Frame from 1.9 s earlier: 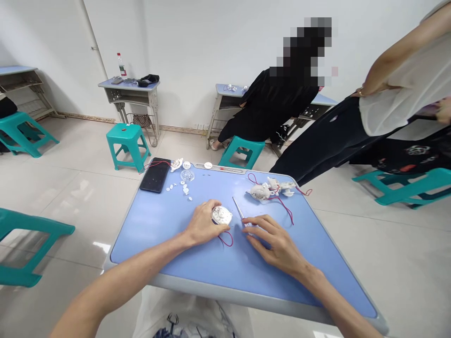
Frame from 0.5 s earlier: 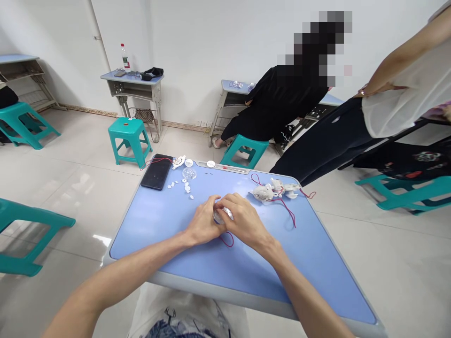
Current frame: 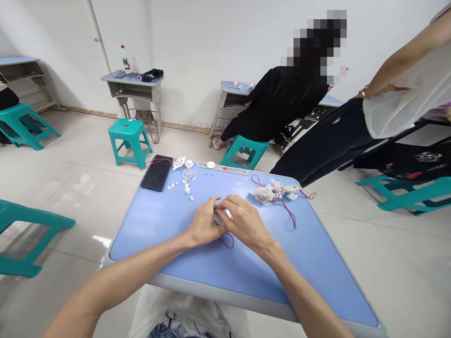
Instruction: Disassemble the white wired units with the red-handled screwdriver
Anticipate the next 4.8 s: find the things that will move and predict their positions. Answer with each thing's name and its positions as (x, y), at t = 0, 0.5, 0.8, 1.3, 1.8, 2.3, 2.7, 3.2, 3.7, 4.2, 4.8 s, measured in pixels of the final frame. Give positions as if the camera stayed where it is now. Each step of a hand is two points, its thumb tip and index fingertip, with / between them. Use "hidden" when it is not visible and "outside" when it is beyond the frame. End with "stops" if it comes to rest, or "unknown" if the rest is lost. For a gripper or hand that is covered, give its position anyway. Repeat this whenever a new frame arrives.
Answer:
left hand: (228, 228)/(224, 200) (229, 228)/(225, 203) (230, 231)/(223, 199) (230, 232)/(223, 201) (231, 232)/(224, 202) (230, 232)/(223, 201) (229, 231)/(223, 201) (230, 231)/(222, 200) (229, 231)/(224, 199) (223, 228)/(227, 204) (217, 224)/(230, 207)
right hand: (220, 210)/(218, 213) (225, 203)/(220, 205) (224, 179)/(221, 180) (214, 176)/(209, 177) (212, 175)/(207, 176) (207, 175)/(202, 176) (208, 175)/(204, 175) (218, 183)/(215, 180) (221, 221)/(215, 208) (222, 223)/(216, 210) (226, 224)/(218, 210)

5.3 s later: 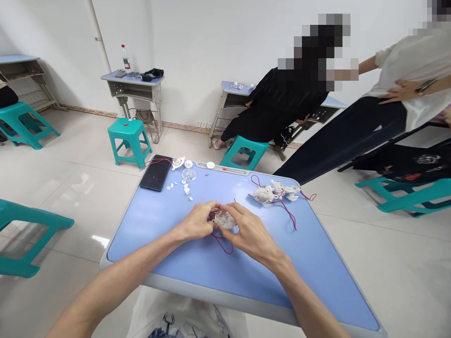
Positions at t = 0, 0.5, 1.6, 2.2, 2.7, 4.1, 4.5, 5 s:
clear round plastic cover: (225, 219) (224, 219) (225, 216) (224, 216) (224, 214) (209, 175) stops
left hand: (214, 226)/(228, 212) (215, 226)/(227, 213) (219, 228)/(227, 212) (224, 226)/(232, 213) (221, 225)/(227, 213) (223, 230)/(224, 211) stops
right hand: (224, 226)/(214, 209) (224, 226)/(215, 209) (226, 224)/(218, 207) (221, 223)/(218, 208) (221, 223)/(220, 208) (204, 181)/(206, 169) stops

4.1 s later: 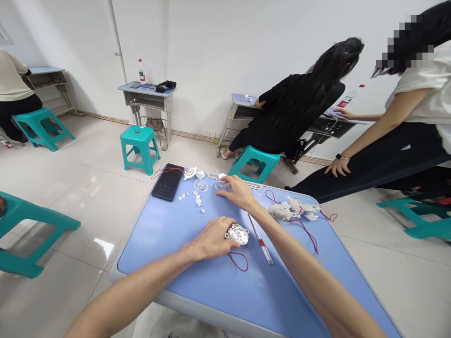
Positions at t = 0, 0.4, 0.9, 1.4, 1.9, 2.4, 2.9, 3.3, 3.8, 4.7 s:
left hand: (240, 246)/(240, 226) (241, 246)/(240, 225) (241, 246)/(241, 225) (240, 244)/(241, 224) (240, 245)/(243, 225) (240, 244)/(246, 224) (245, 250)/(245, 223) (243, 247)/(246, 224) (248, 252)/(247, 224) (242, 247)/(247, 226)
right hand: (217, 192)/(220, 180) (218, 191)/(221, 180) (219, 190)/(222, 178) (223, 189)/(227, 173) (250, 242)/(246, 212) (243, 241)/(240, 217) (244, 241)/(242, 220) (247, 242)/(243, 222) (251, 242)/(244, 222) (257, 234)/(251, 234)

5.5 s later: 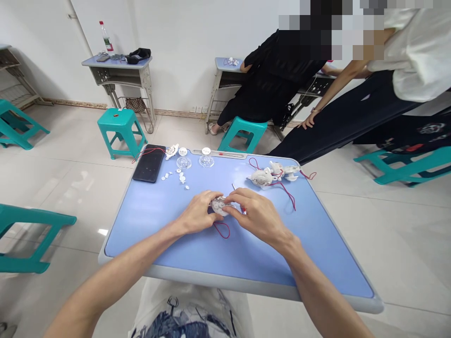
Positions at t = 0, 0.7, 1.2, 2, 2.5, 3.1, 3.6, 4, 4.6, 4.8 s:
small white gear: hidden hidden hidden hidden (215, 175) (208, 170) stops
right hand: (225, 205)/(224, 205) (224, 203)/(224, 206) (224, 205)/(225, 205) (230, 200)/(229, 199) (217, 175)/(216, 175) (210, 172)/(210, 171) (211, 171)/(210, 171) (223, 172)/(223, 174) (231, 198)/(229, 203) (230, 200)/(227, 205)

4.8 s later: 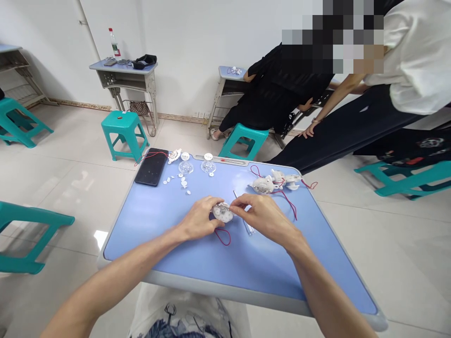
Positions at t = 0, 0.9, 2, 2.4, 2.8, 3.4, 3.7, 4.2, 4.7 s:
right hand: (232, 206)/(230, 211) (230, 206)/(228, 212) (233, 206)/(230, 212) (232, 206)/(229, 211) (233, 206)/(230, 212) (232, 206)/(228, 210) (231, 205)/(228, 209) (230, 204)/(226, 206) (230, 203)/(223, 204)

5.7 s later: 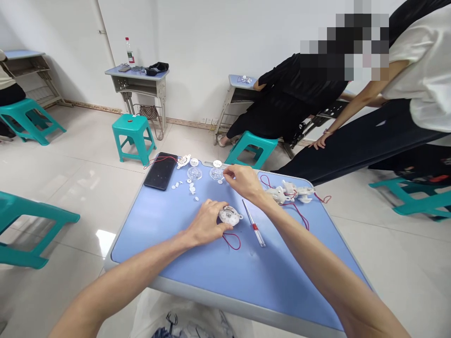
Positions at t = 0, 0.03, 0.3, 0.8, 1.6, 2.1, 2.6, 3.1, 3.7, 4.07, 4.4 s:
right hand: (228, 175)/(223, 176) (228, 176)/(223, 176) (227, 178)/(222, 179) (226, 180)/(222, 181) (227, 180)/(223, 181) (228, 180)/(223, 181) (237, 186)/(232, 187) (239, 220)/(236, 215) (235, 222)/(228, 217) stops

